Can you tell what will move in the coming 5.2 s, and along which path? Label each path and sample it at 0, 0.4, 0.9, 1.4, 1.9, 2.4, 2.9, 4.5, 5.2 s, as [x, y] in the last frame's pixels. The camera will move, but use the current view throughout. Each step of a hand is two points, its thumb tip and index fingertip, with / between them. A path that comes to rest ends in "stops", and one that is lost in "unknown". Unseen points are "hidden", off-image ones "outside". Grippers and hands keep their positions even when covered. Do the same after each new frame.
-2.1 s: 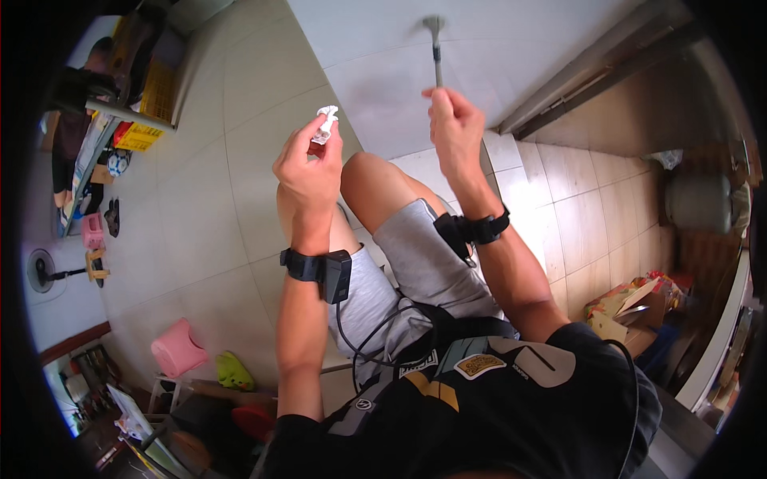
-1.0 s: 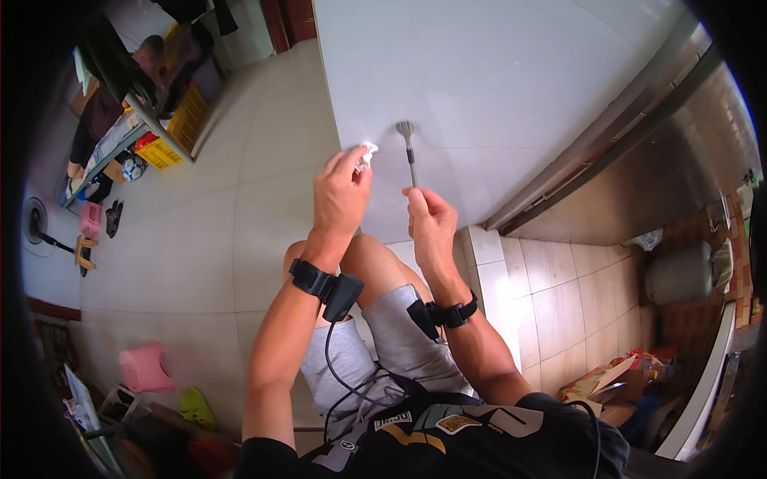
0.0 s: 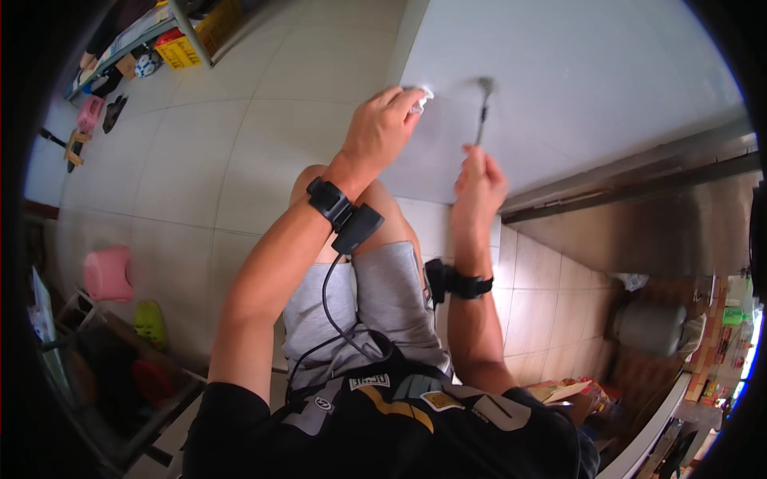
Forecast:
crumpled white tissue: [422, 99] [412, 112] [434, 94] [435, 97] [432, 97] [421, 101] [430, 93] [406, 106] [377, 139]
metal scraper with black grip: [483, 115] [475, 136] [487, 138] [487, 130] [487, 127] [491, 114] [497, 116] [563, 124] [568, 136]
left hand: [414, 108]/[422, 90] [406, 122]/[411, 106] [422, 107]/[429, 91] [424, 105]/[433, 91] [426, 103]/[435, 95] [414, 109]/[424, 95] [426, 101]/[433, 91] [407, 110]/[410, 97] [383, 143]/[379, 130]
right hand: [475, 148]/[463, 148] [466, 164]/[454, 163] [476, 165]/[463, 164] [477, 158]/[463, 158] [473, 156]/[459, 158] [476, 146]/[462, 147] [479, 148]/[463, 146] [540, 141]/[523, 136] [550, 151]/[535, 144]

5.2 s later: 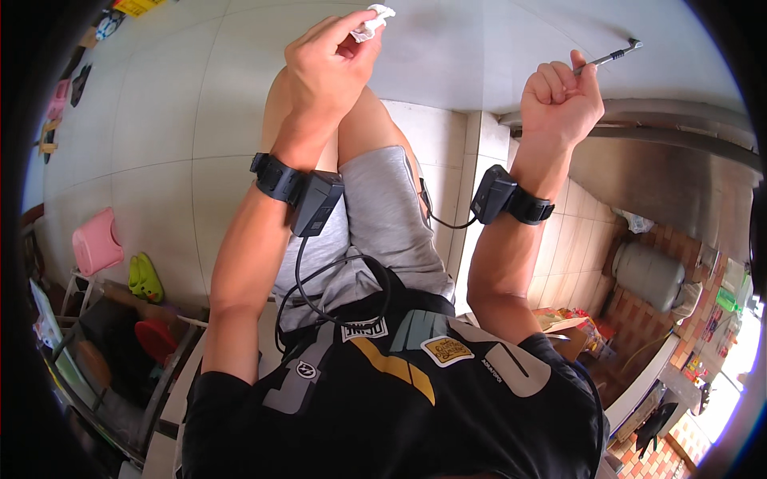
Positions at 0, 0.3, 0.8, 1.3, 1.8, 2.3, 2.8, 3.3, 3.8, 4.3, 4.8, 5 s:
crumpled white tissue: [373, 23] [384, 23] outside outside outside outside outside outside outside [362, 20] [370, 17] outside
metal scraper with black grip: [614, 56] [573, 43] [543, 31] [534, 15] [533, 15] [508, 11] [501, 13] [495, 14] [476, 13] outside [437, 68] [390, 81]
left hand: [380, 28]/[375, 13] [388, 30]/[385, 15] outside outside outside outside outside outside outside [367, 27]/[362, 16] [370, 19]/[368, 7] [382, 6]/outside
right hand: [590, 67]/[573, 55] [552, 64]/[532, 58] [529, 60]/[508, 55] [525, 44]/[501, 42] [518, 44]/[497, 44] [496, 40]/[475, 41] [492, 46]/[472, 49] [479, 45]/[459, 48] [463, 48]/[440, 54] [450, 25]/[428, 34] [402, 120]/[414, 138] [318, 170]/[378, 162]

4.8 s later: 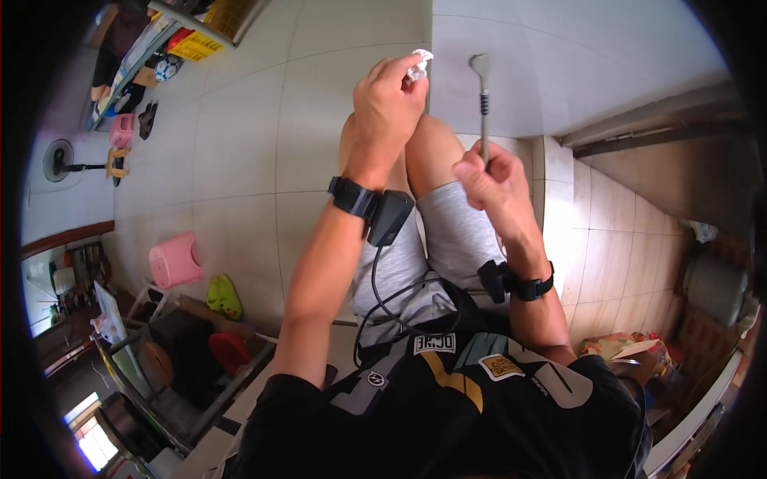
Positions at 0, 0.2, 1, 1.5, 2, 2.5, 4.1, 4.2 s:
crumpled white tissue: [419, 66] [428, 44] [474, 22] [479, 33] [480, 44] [486, 55] outside outside
metal scraper with black grip: [484, 107] [446, 124] [485, 125] [482, 120] [480, 122] [484, 123] [525, 52] [519, 58]
left hand: [420, 68]/[416, 57] [428, 54]/[429, 38] [483, 32]/[474, 12] [491, 43]/[483, 24] [491, 54]/[482, 37] [496, 66]/[489, 51] [465, 1]/outside [466, 3]/outside
right hand: [462, 157]/[475, 171] [395, 204]/[445, 195] [403, 193]/[450, 192] [403, 189]/[450, 188] [402, 190]/[450, 187] [405, 187]/[453, 186] [525, 82]/[511, 104] [520, 87]/[506, 110]

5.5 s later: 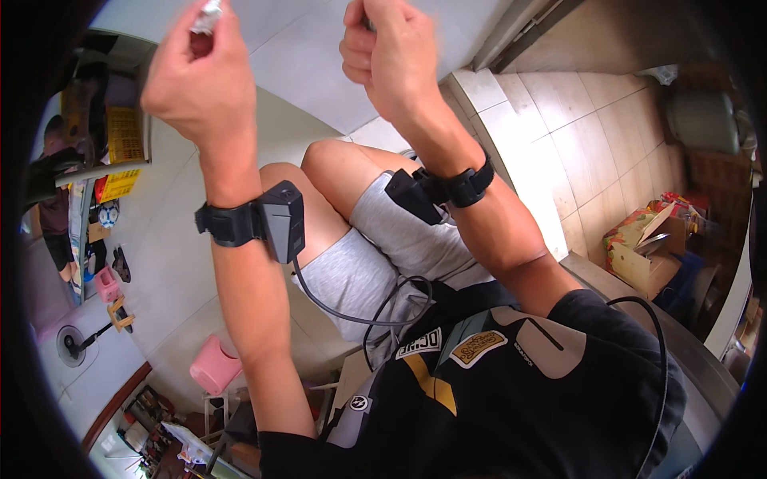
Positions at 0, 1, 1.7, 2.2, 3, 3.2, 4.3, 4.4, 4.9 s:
crumpled white tissue: [209, 16] [266, 104] [271, 105] [259, 114] [260, 68] [257, 11] [282, 92] [292, 91] [298, 92]
metal scraper with black grip: hidden hidden outside [384, 1] outside [370, 3] [338, 19] outside outside
left hand: [225, 10]/[213, 3] [275, 101]/[265, 97] [275, 106]/[264, 100] [264, 118]/[250, 110] [265, 73]/[251, 62] [263, 28]/[249, 11] [289, 91]/[281, 86] [299, 96]/[289, 88] [307, 96]/[299, 86]
right hand: outside/[333, 3] [343, 15]/[329, 44] [388, 41]/[381, 62] [401, 32]/[389, 54] [393, 0]/[378, 24] [394, 39]/[383, 63] [366, 52]/[358, 71] [359, 19]/[349, 40] [337, 4]/[329, 34]

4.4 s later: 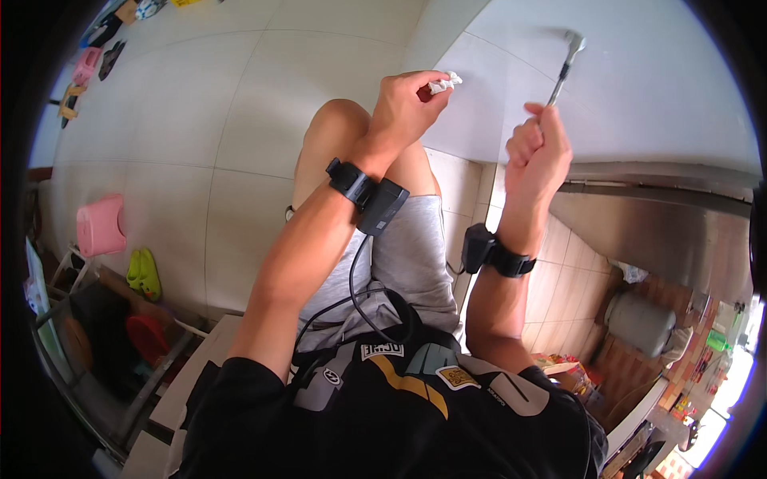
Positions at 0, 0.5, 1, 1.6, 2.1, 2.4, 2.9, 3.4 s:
crumpled white tissue: [446, 83] [446, 87] [441, 66] [517, 18] [505, 28] [505, 30] [497, 29] [494, 35]
metal scraper with black grip: [563, 73] [580, 56] [555, 76] [566, 74] [565, 83] [559, 91] [562, 102] [557, 116]
left hand: [448, 91]/[446, 78] [450, 97]/[450, 85] [447, 74]/[441, 62] [519, 26]/[524, 13] [503, 33]/[511, 23] [504, 37]/[511, 25] [502, 37]/[504, 23] [501, 41]/[498, 27]
right hand: [550, 108]/[528, 108] [564, 96]/[534, 97] [543, 114]/[515, 117] [550, 110]/[520, 109] [560, 103]/[534, 93] [545, 122]/[522, 113] [547, 129]/[523, 120] [544, 141]/[522, 134]

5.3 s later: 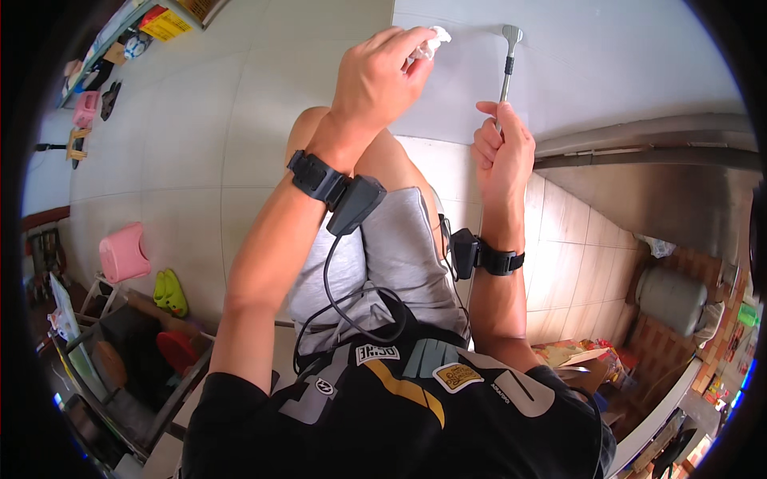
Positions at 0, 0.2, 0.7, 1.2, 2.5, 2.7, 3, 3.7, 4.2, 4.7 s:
crumpled white tissue: [431, 43] [445, 14] [423, 46] [394, 72] [433, 16] [435, 24] [430, 33] [418, 33] [412, 43] [400, 43]
metal scraper with black grip: [508, 67] [512, 62] [528, 31] [480, 30] [526, 77] [567, 66] [574, 14] outside [488, 64] [452, 74]
left hand: [427, 51]/[431, 39] [442, 22]/[446, 9] [419, 54]/[423, 40] [402, 77]/[397, 64] [424, 33]/[428, 15] [430, 35]/[434, 18] [427, 43]/[432, 29] [421, 39]/[424, 23] [401, 51]/[409, 33] [394, 51]/[400, 33]
right hand: [506, 103]/[481, 107] [509, 100]/[483, 104] [520, 73]/[490, 76] [476, 76]/[450, 84] [523, 119]/[495, 120] [558, 112]/[526, 110] [571, 73]/[530, 73] [519, 38]/[481, 57] [469, 93]/[444, 117] [442, 102]/[424, 130]

